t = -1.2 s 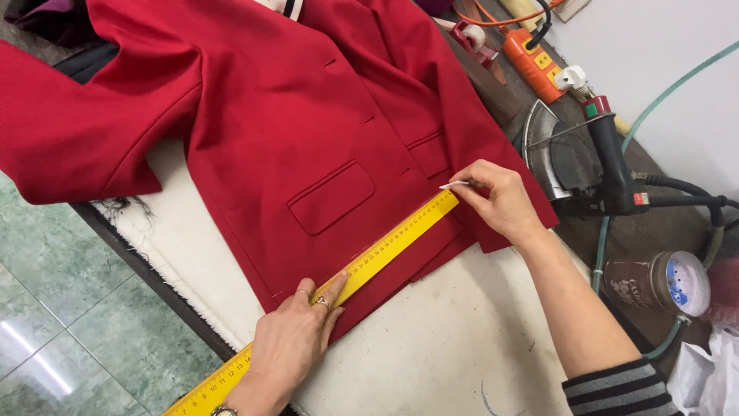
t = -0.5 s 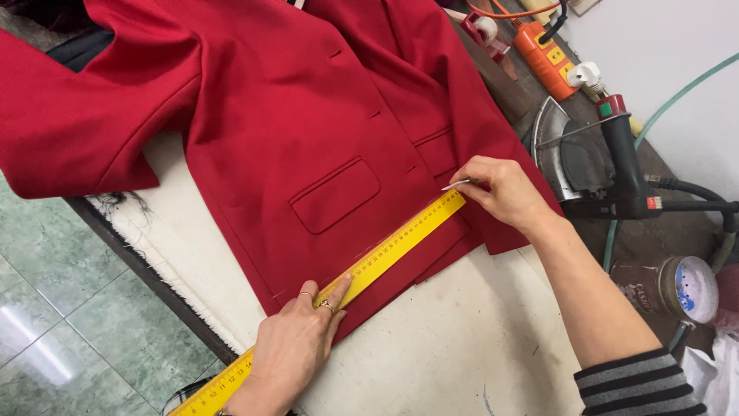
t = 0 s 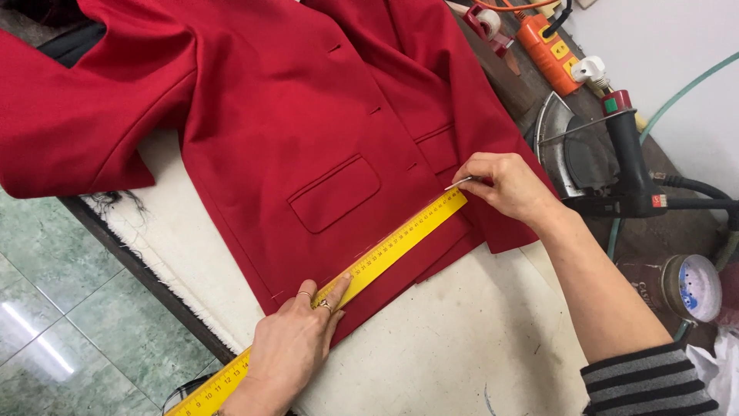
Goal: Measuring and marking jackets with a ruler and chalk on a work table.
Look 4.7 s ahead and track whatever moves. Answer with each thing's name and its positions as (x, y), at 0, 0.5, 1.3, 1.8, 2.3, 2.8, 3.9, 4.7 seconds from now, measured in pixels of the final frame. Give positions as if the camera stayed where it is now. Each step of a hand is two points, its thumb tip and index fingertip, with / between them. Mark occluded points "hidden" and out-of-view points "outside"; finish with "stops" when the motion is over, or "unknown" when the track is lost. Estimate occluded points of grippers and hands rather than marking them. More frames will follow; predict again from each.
yellow ruler: (330, 294) (331, 294) (330, 296) (330, 295) (328, 295) (327, 296) (289, 328) (275, 330)
white tailor's chalk: (458, 183) (458, 185) (442, 196) (449, 190) (433, 201) (417, 215) (415, 209) (389, 236)
left hand: (342, 314)/(345, 277) (343, 313)/(345, 276) (342, 315)/(346, 277) (343, 314)/(345, 277) (344, 314)/(345, 276) (342, 314)/(344, 276) (278, 363)/(284, 317) (277, 356)/(284, 309)
right hand: (460, 189)/(453, 187) (458, 191)/(452, 189) (448, 194)/(442, 194) (457, 193)/(451, 189) (438, 204)/(434, 202) (422, 215)/(416, 212) (413, 216)/(403, 200) (391, 240)/(387, 235)

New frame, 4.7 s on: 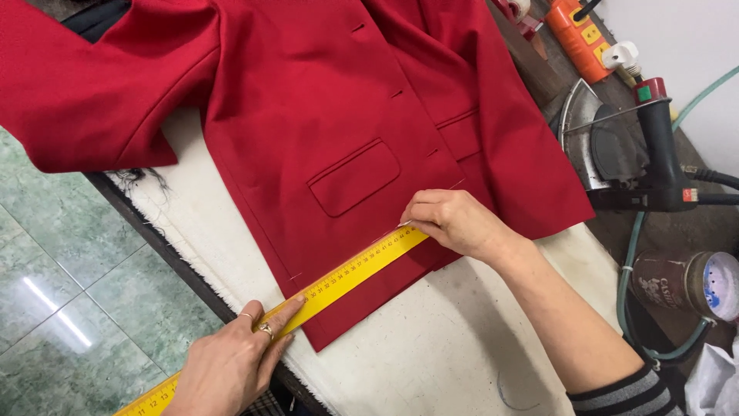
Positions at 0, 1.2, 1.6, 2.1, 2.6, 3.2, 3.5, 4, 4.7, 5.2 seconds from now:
yellow ruler: (290, 313) (285, 322) (282, 321) (281, 320) (284, 319) (283, 319) (283, 318) (282, 319) (279, 327) (270, 327)
white tailor's chalk: (405, 224) (396, 219) (392, 228) (402, 218) (404, 217) (406, 220) (406, 222) (390, 231) (335, 248) (356, 250)
left hand: (291, 339)/(298, 293) (277, 350)/(288, 305) (280, 347)/(289, 301) (281, 348)/(290, 301) (283, 347)/(291, 302) (284, 348)/(292, 300) (283, 347)/(292, 300) (286, 345)/(293, 298) (276, 354)/(288, 308) (269, 355)/(282, 307)
right hand: (408, 228)/(404, 223) (397, 223)/(388, 220) (395, 233)/(387, 228) (404, 223)/(394, 219) (406, 223)/(399, 221) (407, 227)/(403, 223) (407, 226)/(403, 223) (392, 234)/(387, 232) (335, 255)/(330, 252) (356, 260)/(352, 255)

